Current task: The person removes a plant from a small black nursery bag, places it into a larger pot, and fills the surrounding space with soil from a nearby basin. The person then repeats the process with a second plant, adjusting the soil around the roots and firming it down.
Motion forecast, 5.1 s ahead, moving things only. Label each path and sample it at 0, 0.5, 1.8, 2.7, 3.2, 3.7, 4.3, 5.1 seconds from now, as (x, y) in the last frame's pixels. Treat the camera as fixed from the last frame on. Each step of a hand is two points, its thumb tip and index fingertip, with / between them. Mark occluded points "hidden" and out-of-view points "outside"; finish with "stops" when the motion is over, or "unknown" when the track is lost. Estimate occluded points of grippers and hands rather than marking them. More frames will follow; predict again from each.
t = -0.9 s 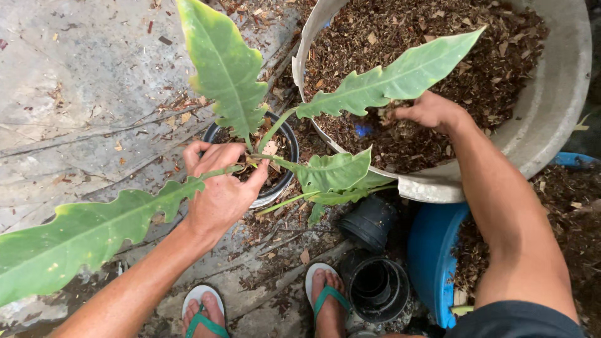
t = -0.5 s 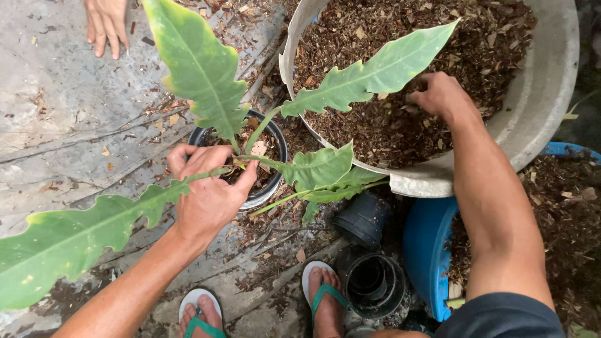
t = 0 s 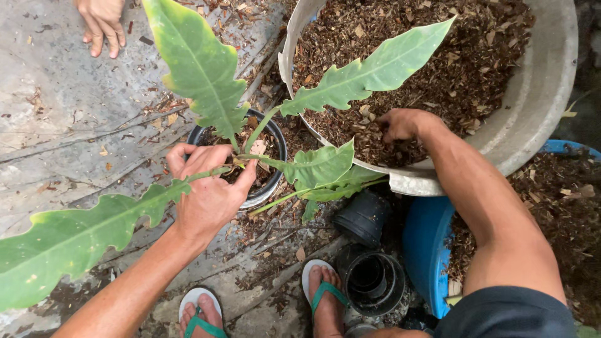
plant with long serrated leaves: (240, 157) (241, 162) (243, 166) (237, 160) (238, 155) (234, 148) (236, 140) (225, 134)
left hand: (254, 164)/(233, 156) (253, 169)/(235, 160) (248, 181)/(238, 170) (247, 175)/(230, 161) (249, 170)/(231, 155) (249, 165)/(227, 166) (246, 163)/(233, 148) (230, 154)/(217, 140)
right hand: (381, 143)/(374, 126) (369, 135)/(361, 115) (247, 140)/(225, 134) (312, 85)/(308, 81) (371, 118)/(354, 108) (395, 155)/(389, 149) (323, 126)/(319, 112) (262, 173)/(248, 151)

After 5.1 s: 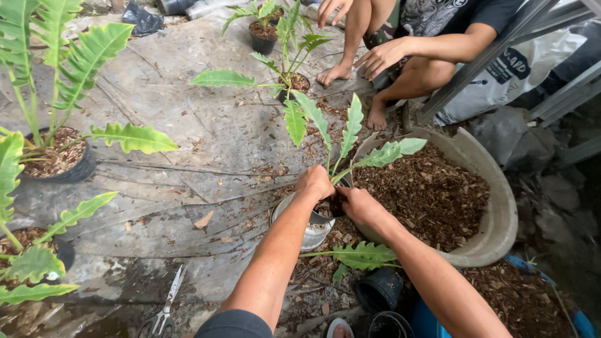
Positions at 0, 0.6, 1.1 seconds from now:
right hand: (344, 204)/(337, 193) (344, 213)/(338, 204) (340, 226)/(336, 215)

